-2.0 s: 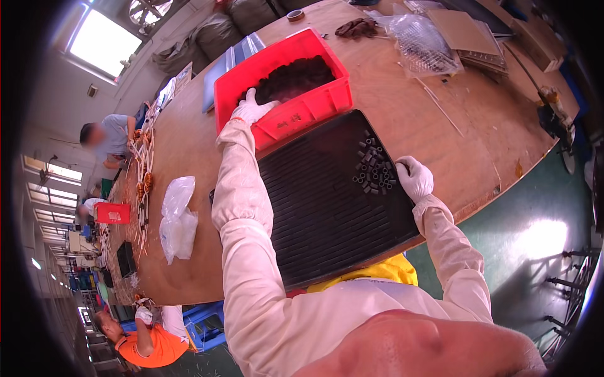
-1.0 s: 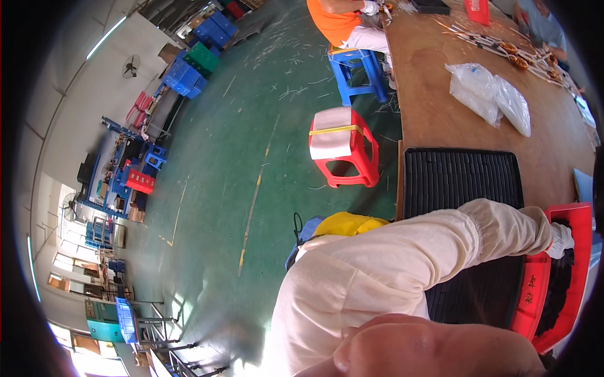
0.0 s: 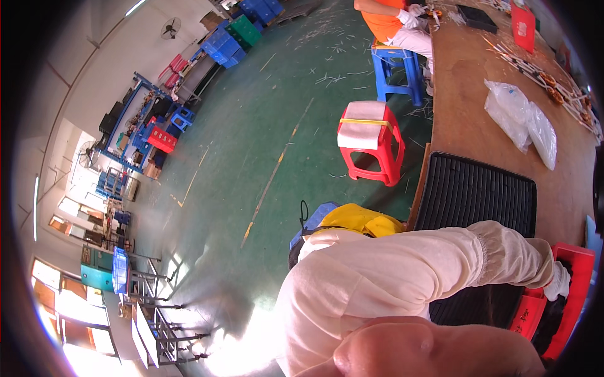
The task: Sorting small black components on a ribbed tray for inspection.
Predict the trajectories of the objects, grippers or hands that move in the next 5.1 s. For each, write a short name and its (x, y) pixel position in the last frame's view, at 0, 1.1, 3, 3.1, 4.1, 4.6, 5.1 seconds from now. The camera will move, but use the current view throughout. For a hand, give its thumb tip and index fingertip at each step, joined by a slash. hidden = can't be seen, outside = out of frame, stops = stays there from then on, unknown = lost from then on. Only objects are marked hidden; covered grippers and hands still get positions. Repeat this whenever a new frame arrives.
left hand: (552, 301)/(557, 299) (550, 266)/(551, 263) (541, 303)/(548, 294) stops
right hand: (507, 345)/(512, 340) (483, 366)/(490, 363) outside stops

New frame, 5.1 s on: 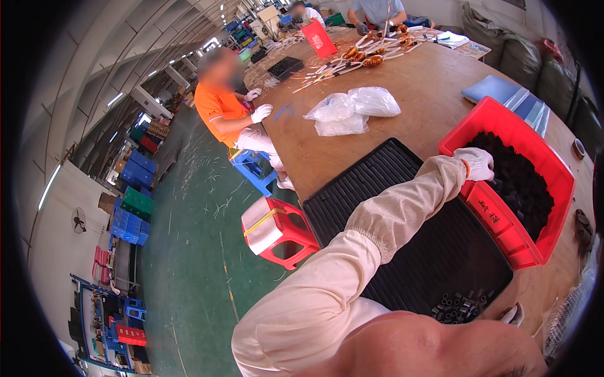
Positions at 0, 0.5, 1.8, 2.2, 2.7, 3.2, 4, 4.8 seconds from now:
handful of flat black sleeves: hidden hidden hidden hidden (447, 167) (410, 220) (400, 215) (400, 215)
left hand: (489, 179)/(489, 170) (489, 180)/(489, 171) (494, 183)/(495, 156) (489, 167)/(495, 164) (447, 171)/(456, 161) (390, 221)/(408, 193) (333, 196)/(327, 180) (344, 194)/(335, 179)
right hand: (516, 307)/(518, 304) (517, 307)/(518, 303) (518, 310)/(519, 306) (518, 313)/(520, 309) (521, 310)/(522, 306) (489, 333)/(496, 326) (449, 339)/(466, 334) (474, 328)/(486, 323)

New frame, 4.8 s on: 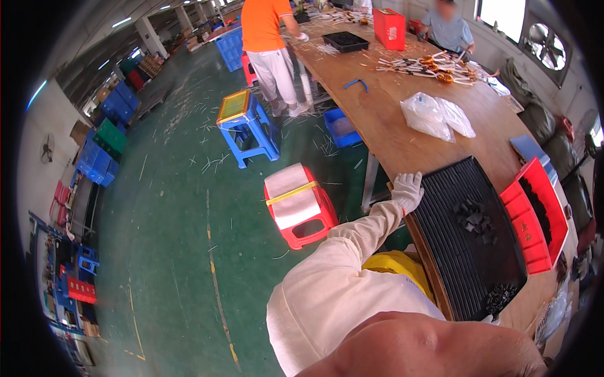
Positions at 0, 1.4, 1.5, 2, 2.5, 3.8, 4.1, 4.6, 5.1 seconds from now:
small flat black sleeve: hidden hidden hidden hidden (465, 268) (475, 286) stops
small dark tube: hidden hidden hidden hidden hidden (490, 308) (478, 293) (472, 293) (471, 290)
left hand: (423, 189)/(419, 172) (407, 177)/(404, 174) (405, 174)/(404, 168) (448, 207)/(448, 199) (462, 261)/(463, 261) (474, 283)/(475, 283) (468, 287)/(471, 286) stops
right hand: (491, 319)/(497, 316) (475, 330)/(477, 331) (477, 327)/(480, 327) (477, 326)/(481, 326) (482, 303)/(493, 301) (488, 310)/(491, 310) (477, 298)/(481, 298) (471, 297)/(478, 293) (489, 288)/(494, 280)

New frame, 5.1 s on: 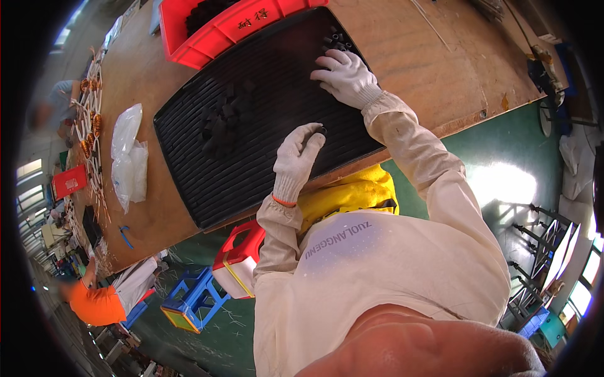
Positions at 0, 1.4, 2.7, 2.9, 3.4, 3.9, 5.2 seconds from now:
small black component: hidden hidden hidden hidden hidden (272, 149) (277, 134)
left hand: (318, 137)/(318, 127) (322, 99)/(318, 86) (231, 141)/(214, 130) (219, 143)/(207, 134) (220, 148)/(213, 140) (275, 150)/(268, 143) (276, 148)/(275, 135)
right hand: (327, 84)/(317, 77) (328, 78)/(316, 70) (326, 86)/(318, 79) (319, 91)/(310, 85) (306, 113)/(296, 115) (279, 142)/(265, 141) (284, 136)/(279, 127)

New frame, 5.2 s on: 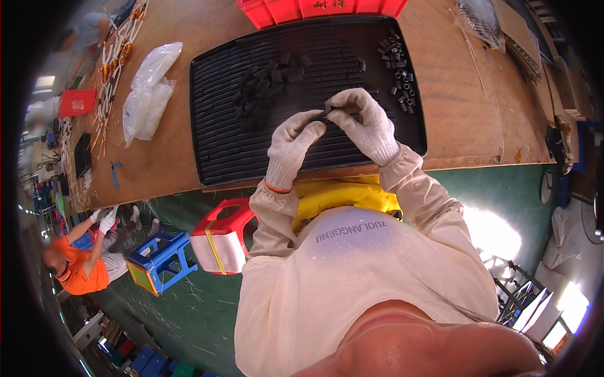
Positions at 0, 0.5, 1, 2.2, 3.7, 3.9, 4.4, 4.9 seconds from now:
small black component: (326, 112) (338, 127) hidden hidden hidden hidden hidden hidden
small black component: hidden hidden hidden hidden hidden (310, 114) (324, 122) (324, 118)
left hand: (319, 125)/(320, 113) (334, 134)/(335, 122) (321, 125)/(319, 112) (310, 129)/(311, 118) (247, 111)/(245, 101) (297, 113)/(303, 102) (321, 124)/(328, 112) (321, 127)/(326, 118)
right hand: (333, 115)/(332, 106) (347, 131)/(345, 117) (382, 83)/(375, 79) (372, 84)/(372, 80) (351, 99)/(342, 92) (323, 114)/(312, 104) (334, 120)/(323, 114) (343, 116)/(335, 100)

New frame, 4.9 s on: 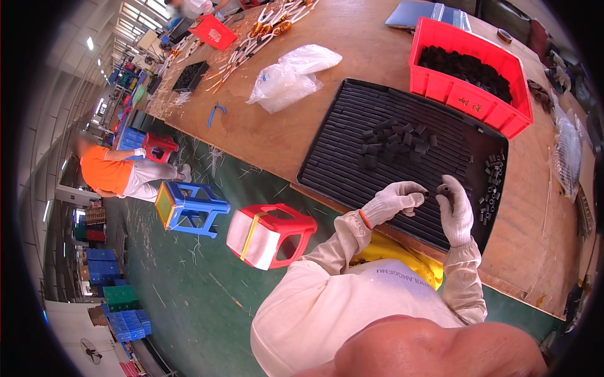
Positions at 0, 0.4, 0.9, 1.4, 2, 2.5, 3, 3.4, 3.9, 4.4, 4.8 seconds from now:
small black component: (426, 193) (425, 195) (430, 197) (434, 205) hidden hidden hidden hidden hidden hidden hidden
small black component: hidden hidden hidden hidden hidden hidden hidden hidden (390, 156) (422, 183) (425, 183)
left hand: (421, 199)/(426, 194) (420, 197)/(424, 192) (424, 203)/(427, 199) (429, 208)/(432, 204) (420, 198)/(424, 190) (405, 192)/(408, 187) (393, 178)/(394, 167) (379, 162)/(381, 149) (384, 156)/(392, 146) (418, 183)/(423, 182) (420, 188)/(424, 185)
right hand: (439, 200)/(442, 184) (432, 201)/(433, 187) (436, 202)/(436, 194) (435, 213)/(438, 207) (464, 202)/(470, 191) (475, 188)/(471, 179) (473, 165)/(477, 158) (478, 162)/(471, 158) (434, 182)/(430, 174) (428, 187)/(426, 180) (430, 188)/(427, 180)

